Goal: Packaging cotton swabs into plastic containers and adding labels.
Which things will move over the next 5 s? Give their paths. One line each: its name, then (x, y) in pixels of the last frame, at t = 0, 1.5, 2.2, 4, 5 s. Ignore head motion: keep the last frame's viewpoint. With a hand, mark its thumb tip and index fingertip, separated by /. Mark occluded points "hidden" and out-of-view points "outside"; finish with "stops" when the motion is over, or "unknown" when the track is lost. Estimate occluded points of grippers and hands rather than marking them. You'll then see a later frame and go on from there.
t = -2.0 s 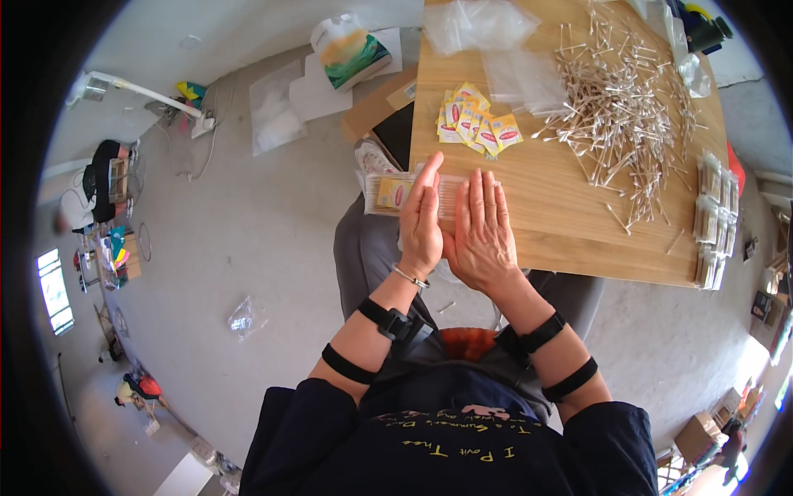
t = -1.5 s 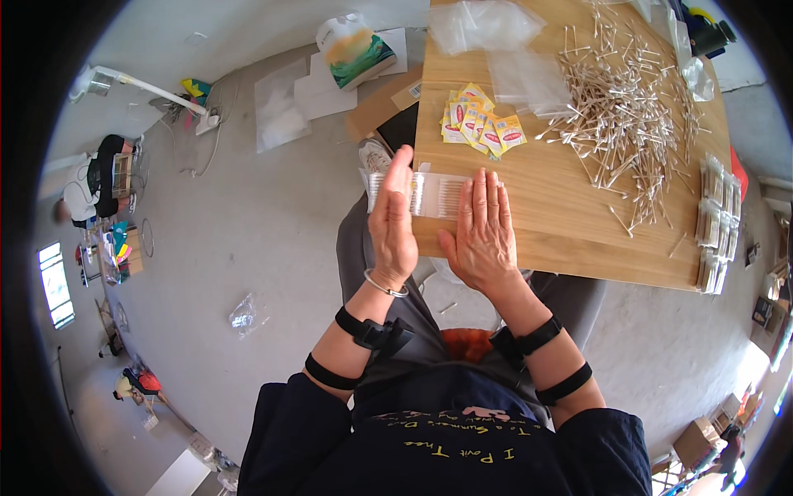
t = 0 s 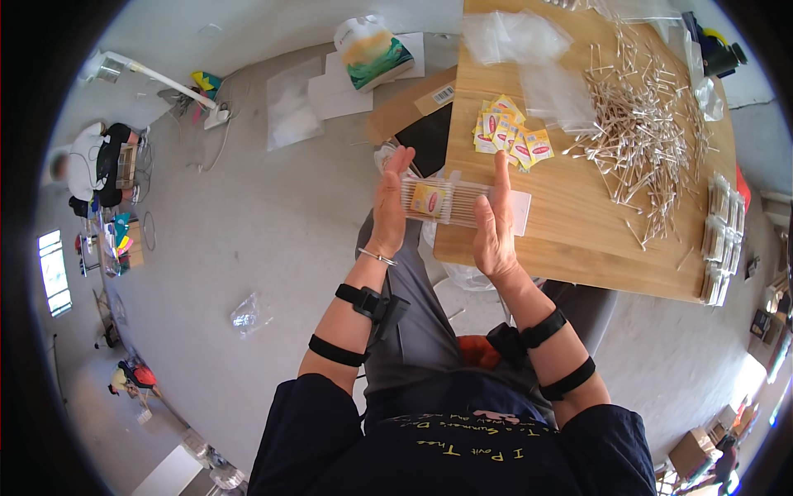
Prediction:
left hand: (387, 169)/(401, 148) (432, 180)/(436, 181) (442, 187)/(445, 182) (436, 200)/(440, 201) (427, 174)/(432, 184)
right hand: (477, 200)/(507, 156) (451, 186)/(455, 153) (444, 177)/(441, 160) (449, 176)/(446, 160) (465, 209)/(480, 176)

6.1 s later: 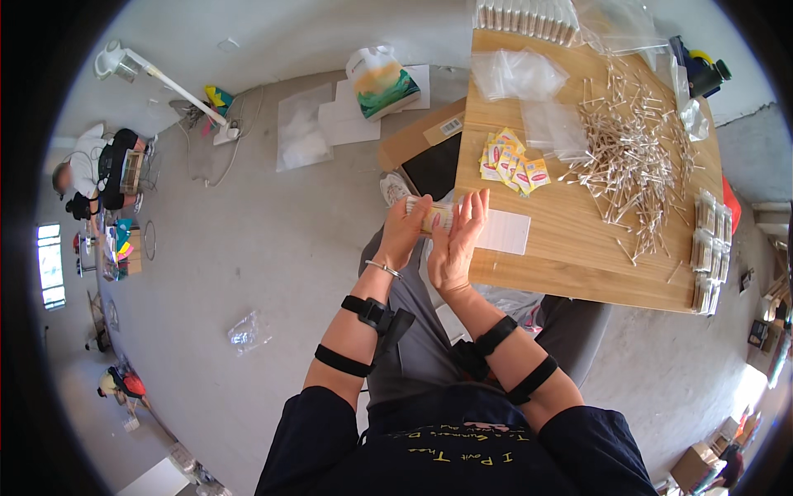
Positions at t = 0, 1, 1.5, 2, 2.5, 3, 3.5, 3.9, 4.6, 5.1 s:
clear bag of cotton swabs with yellow label: (432, 217) (425, 241) (498, 309) (557, 356) (556, 401) (556, 389) (557, 395) (554, 372) (555, 368) (544, 354)
left hand: (427, 196)/(431, 208) (404, 220)/(414, 226) (486, 278)/(495, 279) (561, 389)/(562, 370) (572, 409)/(579, 377) (566, 403)/(583, 375) (567, 402)/(572, 377) (566, 400)/(570, 372) (563, 376)/(568, 344) (555, 376)/(559, 348)
right hand: (440, 225)/(476, 191) (486, 195)/(443, 174) (568, 284)/(535, 268) (623, 418)/(574, 339) (574, 448)/(569, 379) (584, 402)/(596, 406) (590, 414)/(604, 415) (584, 417)/(596, 413) (584, 389)/(593, 399) (587, 394)/(599, 394)

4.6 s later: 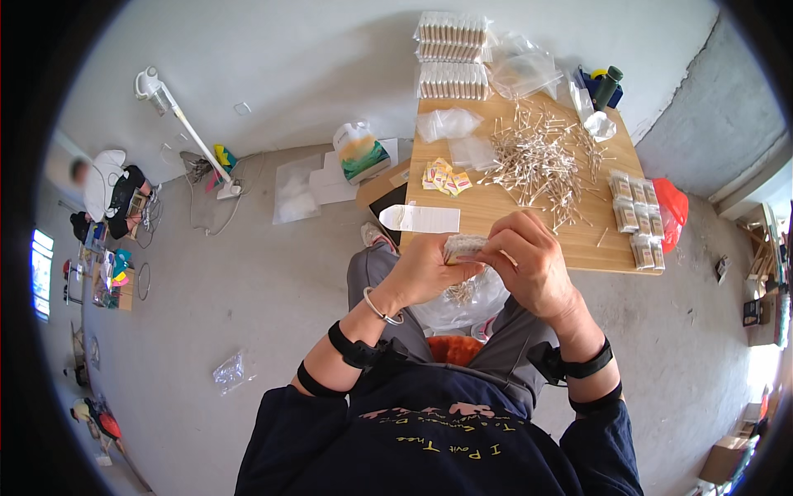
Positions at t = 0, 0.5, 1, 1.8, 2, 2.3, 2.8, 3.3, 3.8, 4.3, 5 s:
left hand: (480, 269)/(478, 246) (475, 272)/(474, 255) (470, 279)/(476, 256) (465, 270)/(467, 249) (464, 273)/(468, 249) (464, 269)/(468, 246) (465, 267)/(468, 247) (466, 269)/(467, 249) (480, 256)/(480, 231) (470, 236)/(469, 233) (466, 241)/(467, 244)
right hand: (489, 256)/(493, 251) (490, 255)/(494, 245) (494, 258)/(487, 257) (496, 249)/(494, 249) (491, 252)/(488, 251) (489, 249)/(491, 246) (478, 256)/(471, 234) (475, 246)/(475, 242) (485, 244)/(482, 232) (478, 237)/(480, 232) (473, 247)/(472, 246)

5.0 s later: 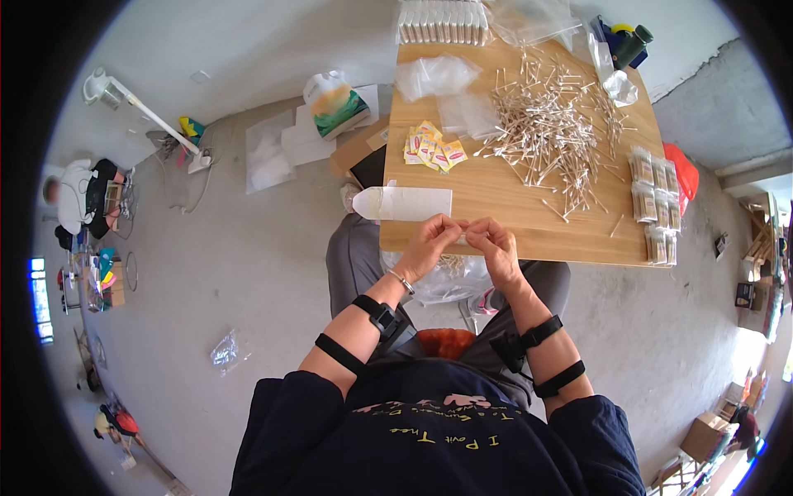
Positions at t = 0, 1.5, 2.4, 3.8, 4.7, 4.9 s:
clear bag of cotton swabs with yellow label: (462, 237) (470, 236) (476, 230) (474, 232) (473, 223) (473, 224)
left hand: (460, 229)/(462, 232) (462, 243)/(468, 231) (466, 236)/(475, 223) (471, 226)/(470, 227) (468, 221)/(466, 216) (461, 229)/(468, 223)
right hand: (469, 237)/(468, 234) (482, 251)/(477, 232) (487, 243)/(482, 221) (480, 229)/(481, 227) (482, 224)/(481, 218) (486, 227)/(482, 217)

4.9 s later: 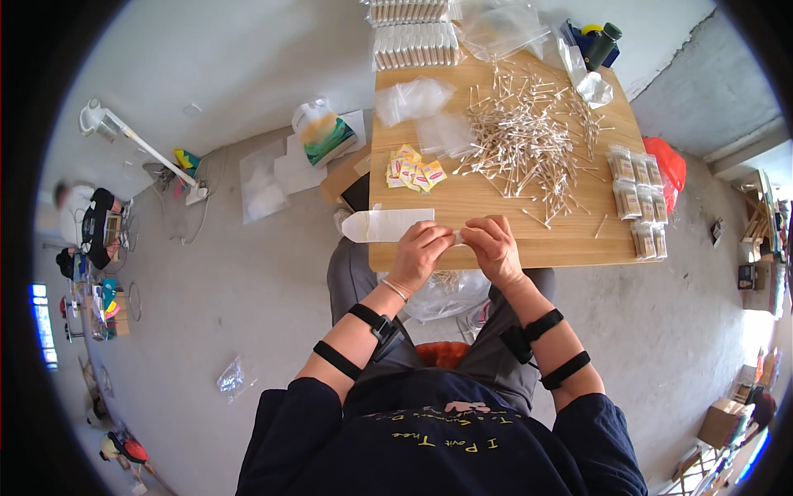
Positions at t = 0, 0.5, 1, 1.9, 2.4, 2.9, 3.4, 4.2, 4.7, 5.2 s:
left hand: (446, 245)/(452, 239) (452, 245)/(458, 235) (451, 245)/(459, 235) (457, 241)/(463, 231) (455, 225)/(461, 217) (451, 229)/(460, 220) (451, 234)/(458, 225) (460, 223)/(460, 224) stops
right hand: (470, 241)/(465, 232) (478, 250)/(469, 233) (476, 254)/(467, 235) (482, 241)/(471, 231) (479, 228)/(471, 215) (476, 236)/(468, 219) (474, 237)/(465, 222) (469, 227)/(468, 224) stops

